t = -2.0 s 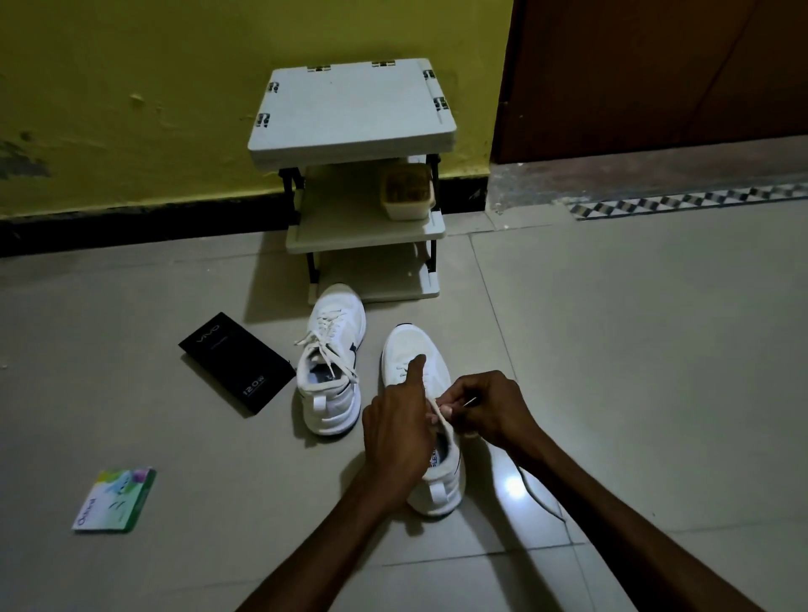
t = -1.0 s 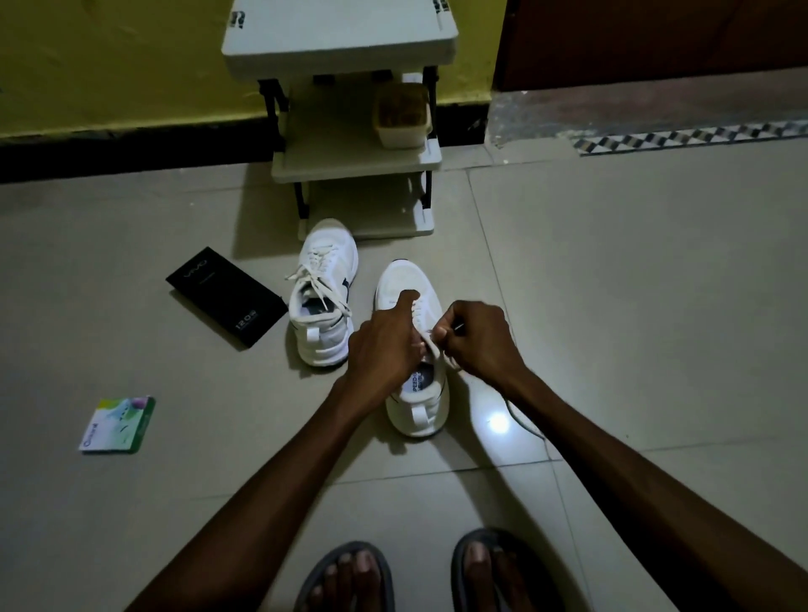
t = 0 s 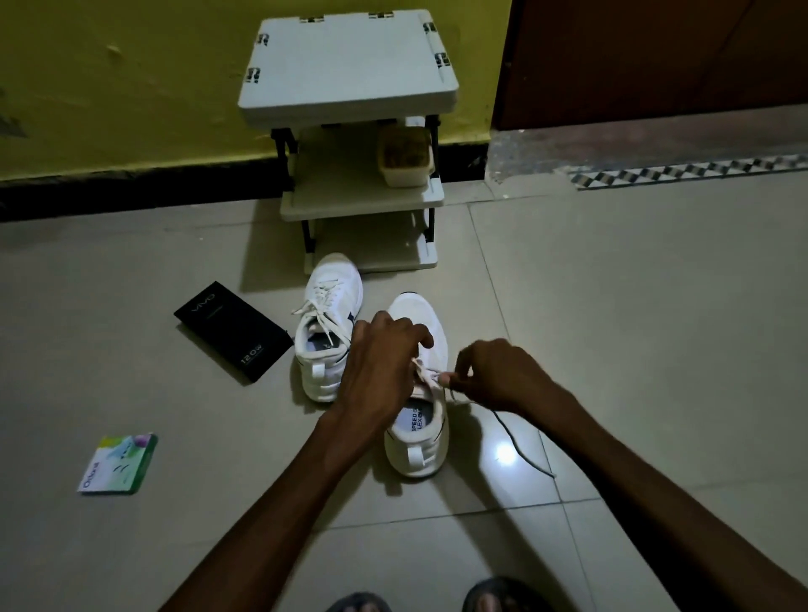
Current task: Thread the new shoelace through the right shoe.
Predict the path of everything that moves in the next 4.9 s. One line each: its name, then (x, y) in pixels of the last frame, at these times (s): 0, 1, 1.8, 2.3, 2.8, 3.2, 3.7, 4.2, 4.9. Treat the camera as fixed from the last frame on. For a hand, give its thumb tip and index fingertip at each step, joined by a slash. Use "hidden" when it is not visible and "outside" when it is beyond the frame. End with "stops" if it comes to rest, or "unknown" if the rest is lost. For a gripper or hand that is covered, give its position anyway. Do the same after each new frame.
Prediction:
white shoelace: (432, 377) (435, 373) (441, 345) (415, 351) (419, 355) (410, 357) stops
left hand: (409, 360)/(430, 335) (411, 383)/(413, 356) (430, 351)/(437, 349) (404, 315)/(396, 299) (387, 351)/(405, 345) (405, 361)/(404, 350) (414, 380)/(399, 380) (398, 378)/(397, 383) (391, 375)/(394, 380)
right hand: (441, 379)/(464, 381) (474, 388)/(484, 388) (425, 315)/(429, 306) (436, 375)/(457, 384) (441, 325)/(453, 322) (421, 367)/(428, 370) (409, 400)/(424, 388) (411, 394)/(417, 389) (414, 387)/(416, 385)

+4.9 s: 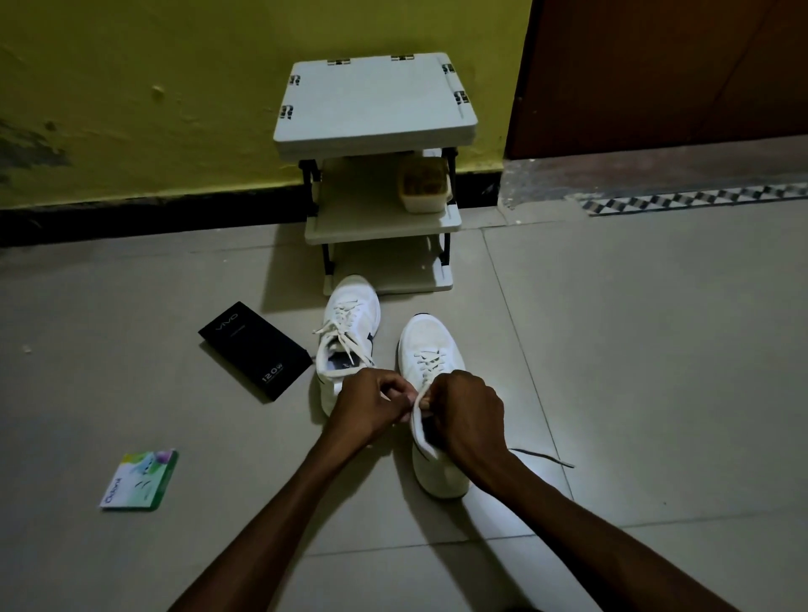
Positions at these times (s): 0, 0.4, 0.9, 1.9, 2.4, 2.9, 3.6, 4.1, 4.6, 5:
white shoelace: (425, 379) (428, 375) (430, 377) (427, 384) (438, 374) (437, 351) (437, 335) (437, 337) (435, 357) (437, 384)
left hand: (411, 395)/(414, 399) (403, 384)/(406, 389) (400, 377)/(401, 376) (374, 335)/(392, 330) (362, 300)/(357, 280) (414, 251)/(425, 257) (425, 239)/(436, 233) (435, 224)/(436, 212) (419, 301)/(414, 277) (431, 378)/(407, 403)
right hand: (434, 407)/(436, 405) (409, 409)/(425, 400) (407, 414)/(422, 424) (463, 418)/(465, 398) (468, 313)/(455, 332) (466, 275)/(444, 273) (457, 234)/(453, 232) (457, 222)/(451, 217) (446, 318)/(439, 300) (448, 382)/(482, 404)

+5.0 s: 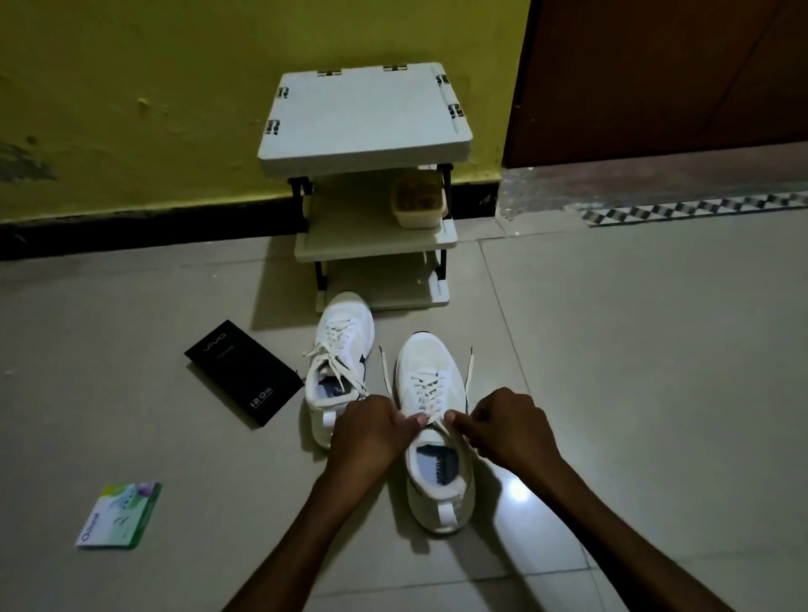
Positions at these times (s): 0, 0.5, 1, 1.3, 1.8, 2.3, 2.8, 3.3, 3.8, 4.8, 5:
white shoelace: (432, 414) (420, 392) (425, 396) (430, 391) (425, 396) (427, 390) (430, 412) (426, 408) (432, 408) (438, 389) (434, 394)
left hand: (425, 407)/(400, 435) (427, 364)/(425, 370) (419, 382)/(422, 392) (433, 400)/(421, 386) (432, 403)/(417, 403) (424, 361)/(421, 373) (393, 390)/(381, 389) (406, 382)/(413, 407) (415, 389)/(421, 387) (437, 395)/(444, 359) (434, 396)/(435, 361)
right hand: (443, 411)/(479, 433) (425, 392)/(420, 397) (437, 372)/(446, 395) (433, 375)/(441, 391) (437, 380)/(443, 394) (434, 375)/(440, 395) (479, 406)/(498, 419) (439, 435)/(442, 406) (454, 376)/(450, 404) (448, 352)/(436, 378) (444, 378)/(436, 383)

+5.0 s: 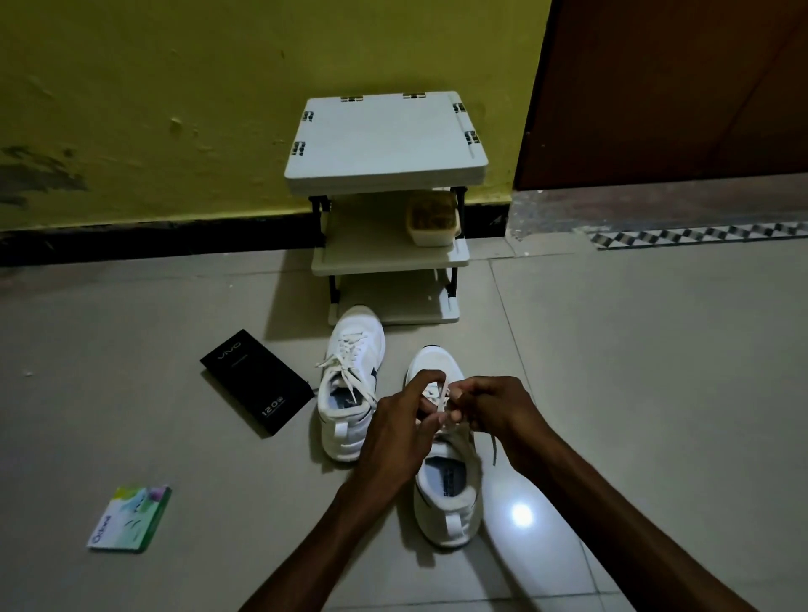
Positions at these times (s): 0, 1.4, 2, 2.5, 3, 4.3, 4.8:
left hand: (445, 411)/(447, 375) (436, 419)/(457, 388) (428, 391)/(440, 393) (443, 401)/(440, 413) (423, 405)/(432, 402) (423, 399)/(403, 397) (418, 385)/(398, 383)
right hand: (455, 393)/(447, 397) (447, 417)/(453, 420) (451, 429)/(456, 422) (469, 439)/(465, 440) (466, 416)/(464, 416) (467, 433)/(470, 437) (468, 441)/(473, 454)

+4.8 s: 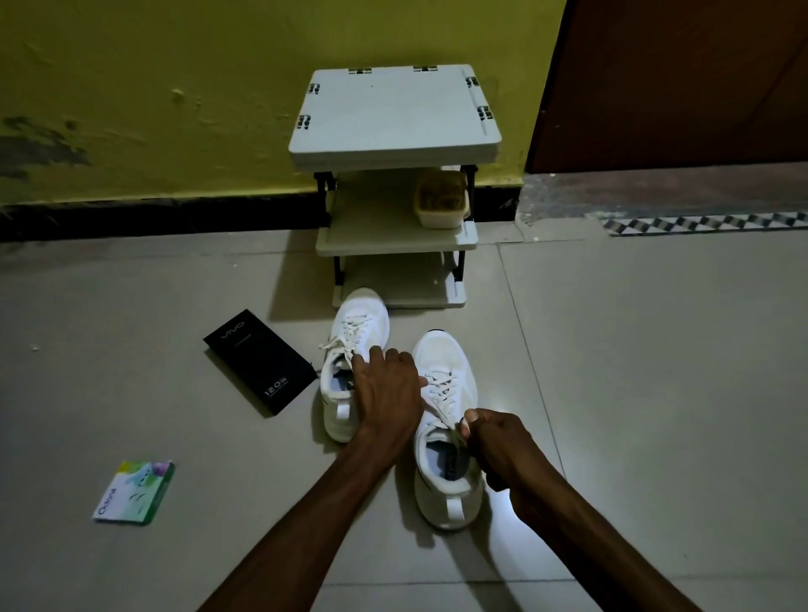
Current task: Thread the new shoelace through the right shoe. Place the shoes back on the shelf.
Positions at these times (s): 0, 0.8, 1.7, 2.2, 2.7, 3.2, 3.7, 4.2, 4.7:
white sneaker: (446, 428) (444, 425) (424, 360) (423, 368) (443, 232) (432, 76) (429, 91) (439, 89) (439, 89)
white sneaker: (352, 360) (355, 347) (354, 361) (355, 364) (313, 223) (351, 65) (359, 90) stops
white shoelace: (441, 404) (424, 35) stops
black Vivo box: (260, 361) (260, 361) (260, 361) (260, 361) (260, 361) (260, 361) (260, 361) (260, 361) (239, 357)
left hand: (422, 369)/(402, 367) (410, 378)/(386, 361) (371, 412)/(356, 374) (367, 401)/(367, 352) (333, 234)/(332, 102) (367, 67)/outside (379, 84)/(381, 26) (257, 295)/(247, 280) (172, 505)/(127, 466)
right hand: (472, 426)/(477, 440) (424, 507)/(435, 463) (419, 418)/(417, 380) (415, 399)/(416, 363) (418, 239)/(411, 142) (410, 65)/outside (427, 79)/(419, 17) (291, 288)/(310, 269) (245, 406)/(263, 326)

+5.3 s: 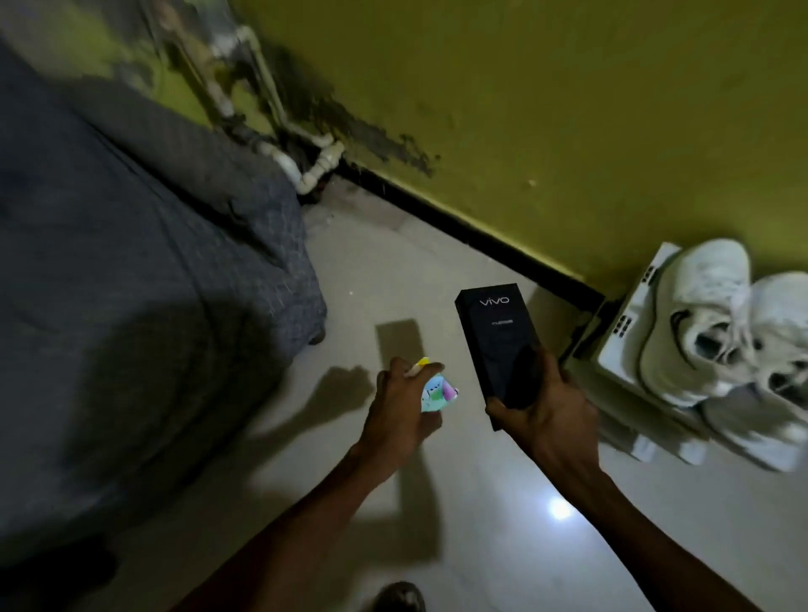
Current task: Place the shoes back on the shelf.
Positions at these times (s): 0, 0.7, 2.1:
small green and white box: (432, 386) hidden outside
left hand: (433, 416)/(446, 382) outside outside

